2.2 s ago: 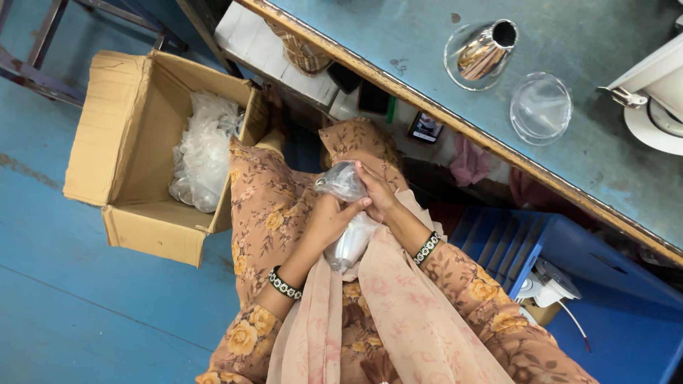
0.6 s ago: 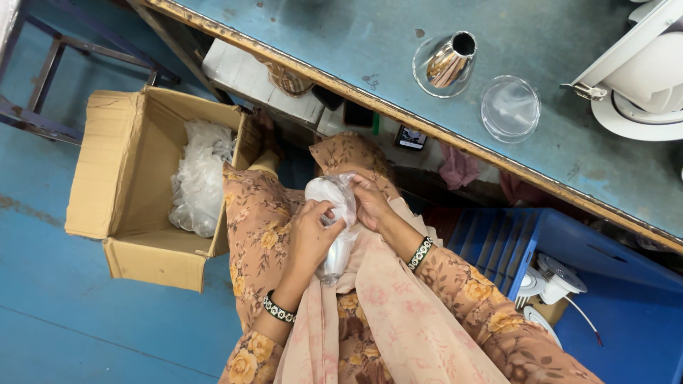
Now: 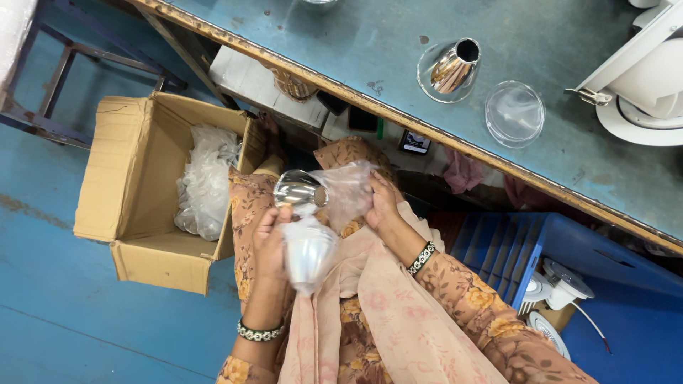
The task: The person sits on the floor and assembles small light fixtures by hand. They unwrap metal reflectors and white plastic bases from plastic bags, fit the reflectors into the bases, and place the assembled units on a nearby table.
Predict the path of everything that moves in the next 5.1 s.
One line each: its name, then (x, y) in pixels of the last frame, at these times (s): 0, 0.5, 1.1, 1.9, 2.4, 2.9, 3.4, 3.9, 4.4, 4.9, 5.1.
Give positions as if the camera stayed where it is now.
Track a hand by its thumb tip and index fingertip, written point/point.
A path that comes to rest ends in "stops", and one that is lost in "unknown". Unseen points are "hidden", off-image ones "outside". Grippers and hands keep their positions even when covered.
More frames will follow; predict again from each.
chrome cone reflector: (299, 192) (327, 198) (408, 166) (451, 66) stops
chrome cone reflector: (308, 250) (322, 261) (320, 264) (311, 262) (319, 258) (304, 240) (331, 231) (341, 225) (335, 229) (343, 226) (347, 224)
clear plastic bag: (348, 190) (357, 220) (388, 222) (456, 125) (443, 205) hidden hidden hidden hidden (356, 254) (360, 254)
clear plastic bag: (308, 253) (322, 264) (318, 266) (311, 264) (317, 260) (303, 239) (329, 230) (340, 225) (334, 229) (339, 223) (342, 220)
left hand: (287, 210)/(291, 213) (307, 218)/(311, 217) (297, 211)/(319, 206) (288, 222)/(302, 221) (295, 218)/(307, 219) (269, 222)/(278, 216) (302, 230)/(316, 216) (339, 237)/(316, 208) (333, 233)/(319, 210) (350, 226)/(334, 206) (338, 224)/(330, 206)
right hand: (364, 179)/(358, 168) (340, 232)/(345, 183) (382, 194)/(431, 134) (451, 75)/(520, 9) (451, 184)/(453, 166) (312, 285)/(313, 217) (337, 240)/(339, 205) (373, 203)/(351, 201) (363, 211)/(349, 202) (357, 228)/(341, 211) (367, 213)/(344, 206)

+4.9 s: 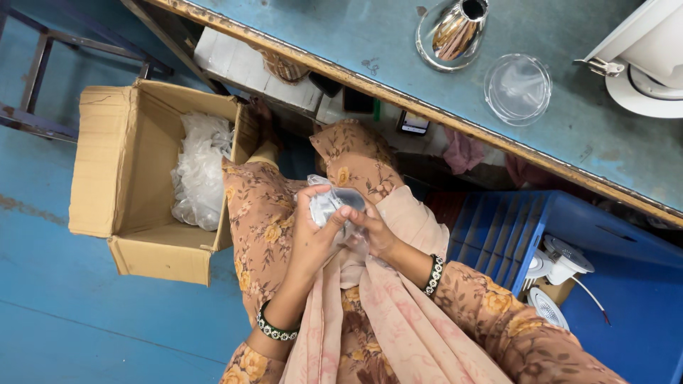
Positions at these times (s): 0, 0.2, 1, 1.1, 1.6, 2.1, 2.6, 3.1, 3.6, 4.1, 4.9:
chrome cone reflector: (339, 208) (344, 207) (341, 203) (341, 205) (341, 205) (349, 195) (332, 218) (340, 201) (340, 203) (339, 201) (342, 196)
clear plastic bag: (335, 206) (338, 202) (334, 203) (335, 205) (335, 203) (348, 196) (325, 218) (324, 203) (332, 203) (331, 197) (338, 196)
left hand: (346, 209)/(329, 189) (333, 206)/(325, 188) (361, 241)/(344, 209) (365, 246)/(345, 219) (349, 234)/(337, 222) (353, 242)/(343, 236) (321, 235)/(313, 227) (292, 210)/(279, 209) (337, 226)/(339, 225) (319, 212)/(311, 198) (321, 214)/(315, 198)
right hand: (354, 210)/(337, 194) (364, 195)/(341, 188) (354, 203)/(328, 186) (350, 208)/(327, 191) (352, 197)/(322, 188) (378, 177)/(336, 178) (333, 229)/(317, 201) (353, 193)/(335, 178) (347, 198)/(327, 185) (346, 198)/(328, 182) (361, 167)/(333, 178)

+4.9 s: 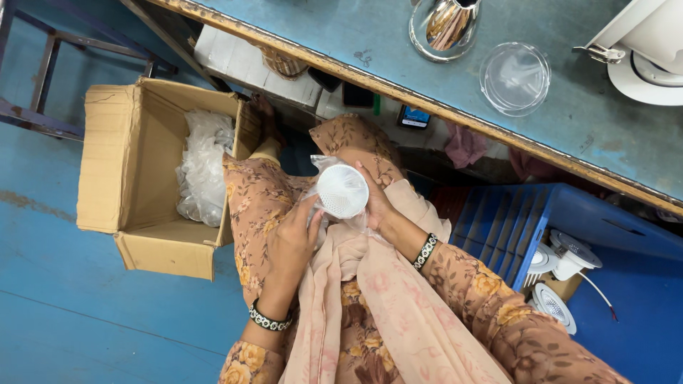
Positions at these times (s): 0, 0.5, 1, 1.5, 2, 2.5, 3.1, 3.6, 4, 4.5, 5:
chrome cone reflector: (343, 192) (338, 185) (347, 168) (327, 193) (324, 193) (321, 194) (358, 188) (364, 131) (385, 32) (415, 35) (415, 35)
chrome cone reflector: hidden hidden hidden hidden hidden hidden (340, 236) (349, 197) (376, 106) (354, 87) (301, 217)
chrome cone reflector: hidden hidden hidden hidden hidden hidden (341, 243) (345, 203) (376, 108) (353, 92) (301, 218)
clear plastic bag: (354, 223) (351, 221) (357, 210) hidden hidden hidden hidden hidden (349, 223) (351, 208) (356, 217)
clear plastic bag: (338, 192) (334, 192) (342, 185) (323, 194) (322, 192) (320, 192) (365, 190) (354, 232) (340, 212) (350, 201) (354, 213)
clear plastic bag: hidden hidden hidden hidden hidden hidden (340, 237) (348, 197) (375, 103) (353, 85) (298, 214)
clear plastic bag: hidden hidden hidden hidden hidden hidden (342, 243) (345, 204) (376, 108) (353, 92) (299, 218)
left hand: (321, 211)/(314, 195) (319, 209)/(317, 202) (323, 227)/(327, 218) (330, 216)/(317, 204) (334, 220)/(334, 217) (336, 217)/(325, 204) (339, 208)/(341, 206) (330, 155)/(341, 151) (355, 64)/(367, 52) (334, 43)/(342, 26) (279, 190)/(288, 180)
right hand: (361, 163)/(333, 175) (371, 170)/(334, 172) (368, 162)/(342, 162) (331, 207)/(322, 175) (335, 191)/(322, 170) (338, 174)/(322, 170) (393, 173)/(378, 174) (362, 194)/(356, 183) (352, 183)/(344, 185) (356, 176)/(354, 178) (355, 191)/(356, 181)

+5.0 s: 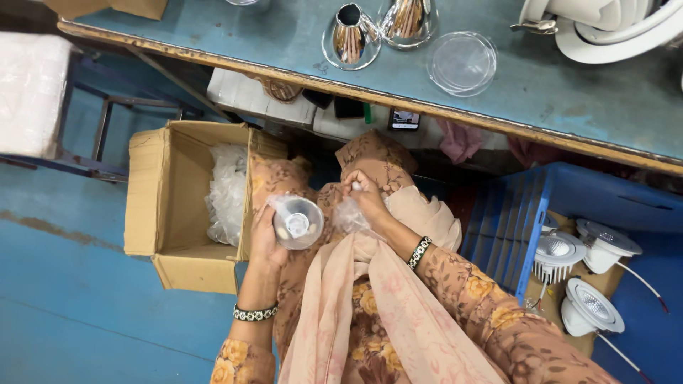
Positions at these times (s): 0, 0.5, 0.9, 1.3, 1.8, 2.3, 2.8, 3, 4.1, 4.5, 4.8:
chrome cone reflector: (297, 222) (361, 197) (355, 197) (356, 193) (354, 192) (354, 189) (350, 188) (351, 184) (326, 194) (321, 191) (317, 185)
chrome cone reflector: (297, 223) (361, 199) (354, 197) (360, 192) (358, 190) (359, 188) (355, 186) (358, 183) (356, 191) (351, 198) (346, 205)
clear plastic bag: (351, 218) (371, 230) (370, 228) (372, 223) (376, 221) (376, 222) (371, 221) (374, 220) (368, 220) (366, 226) (366, 230)
clear plastic bag: (348, 213) (369, 228) (368, 226) (371, 220) (374, 219) (374, 219) (369, 219) (373, 219) (366, 219) (364, 225) (364, 229)
clear plastic bag: (293, 220) (356, 196) (349, 193) (348, 182) (346, 184) (347, 180) (342, 178) (346, 175) (321, 187) (317, 185) (315, 180)
clear plastic bag: (296, 223) (361, 199) (354, 197) (358, 189) (357, 187) (359, 184) (355, 183) (358, 180) (355, 188) (350, 195) (345, 202)
left hand: (274, 200)/(282, 190) (353, 188)/(353, 177) (350, 204)/(335, 174) (342, 204)/(335, 171) (326, 201)/(335, 187) (351, 215)/(333, 169) (342, 212)/(341, 200) (335, 202)/(336, 193) (327, 204)/(327, 185) (316, 196)/(314, 177) (315, 198)/(313, 185)
right hand: (347, 192)/(346, 183) (366, 202)/(355, 178) (355, 203)/(347, 183) (370, 189)/(352, 180) (374, 183)/(356, 176) (377, 180)/(359, 182) (374, 183)/(357, 177) (380, 179)/(363, 180) (364, 199)/(342, 177) (355, 208)/(336, 185) (350, 215)/(331, 192)

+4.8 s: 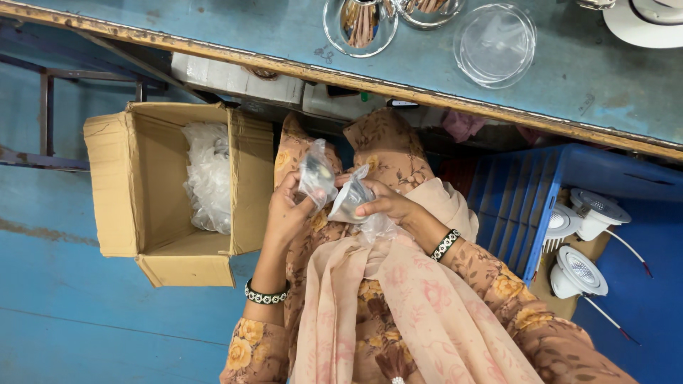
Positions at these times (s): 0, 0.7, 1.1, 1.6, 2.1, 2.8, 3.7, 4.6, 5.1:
chrome cone reflector: (317, 176) (255, 164) (280, 102) (364, 10) (360, 18) stops
chrome cone reflector: (354, 201) (371, 172) (359, 174) (356, 181) (362, 186) (361, 178) (358, 184) (344, 173) (341, 177)
clear plastic bag: (378, 226) (379, 210) (376, 212) (373, 216) (380, 219) (377, 216) (420, 138) (386, 203) (379, 207)
clear plastic bag: (376, 225) (377, 209) (373, 211) (371, 214) (378, 218) (375, 215) (420, 138) (384, 203) (376, 207)
clear plastic bag: (317, 174) (307, 149) (318, 145) (327, 144) (328, 133) (318, 180) hidden hidden hidden
clear plastic bag: (352, 197) (371, 169) (358, 171) (355, 178) (361, 183) (361, 174) (355, 180) (342, 172) (340, 176)
left hand: (319, 193)/(315, 178) (233, 172)/(225, 151) (311, 135)/(240, 73) (392, 18)/outside (326, 130)/(285, 94) (309, 179)/(319, 175) (366, 201)/(357, 187) (358, 188)/(357, 173) (355, 188)/(354, 173)
right hand: (360, 212)/(336, 186) (383, 179)/(352, 163) (366, 182)/(353, 175) (362, 189)/(347, 175) (370, 199)/(342, 173) (375, 188)/(347, 158) (407, 109)/(415, 93) (362, 176)/(361, 153) (363, 171)/(364, 172)

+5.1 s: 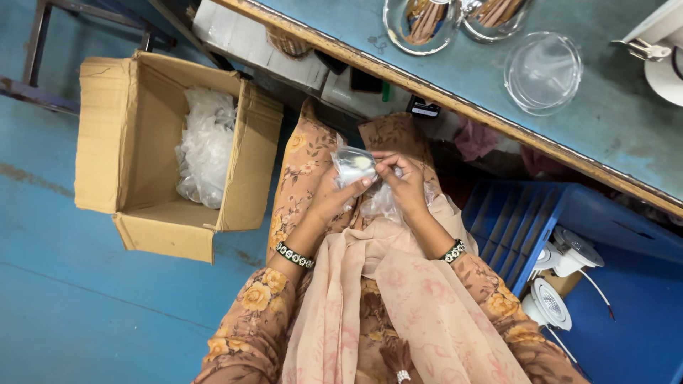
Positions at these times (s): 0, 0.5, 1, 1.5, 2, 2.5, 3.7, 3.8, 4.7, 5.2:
chrome cone reflector: (354, 167) (367, 172) (365, 171) (366, 167) (360, 151) (366, 153) (378, 64) (399, 17) (420, 20) (426, 24)
clear plastic bag: (384, 205) (386, 208) (385, 208) (384, 205) (377, 198) (378, 192) (388, 192) (383, 192) (382, 198) (387, 200)
clear plastic bag: (382, 204) (384, 206) (383, 207) (381, 204) (375, 197) (376, 190) (386, 190) (381, 191) (380, 197) (385, 199)
clear plastic bag: hidden hidden hidden hidden (337, 176) (338, 174) (339, 129) (351, 95) (377, 54) (393, 34)
clear plastic bag: (353, 166) (365, 172) (361, 171) (364, 164) (359, 148) (369, 152) (372, 167) (369, 168) (367, 169) (378, 176)
left hand: (367, 181)/(367, 166) (381, 197)/(377, 177) (382, 191)/(372, 178) (376, 188)/(359, 168) (358, 171)/(352, 166) (358, 171)/(354, 168) (351, 107)/(344, 102) (369, 68)/(362, 60) (399, 18)/outside (426, 22)/(396, 1)
right hand: (376, 166)/(378, 167) (390, 154)/(388, 158) (376, 156)/(367, 152) (384, 148)/(375, 149) (379, 153)/(379, 155) (396, 148)/(396, 150) (406, 136)/(391, 147) (402, 139)/(388, 149) (387, 147)/(391, 158) (390, 151)/(393, 158)

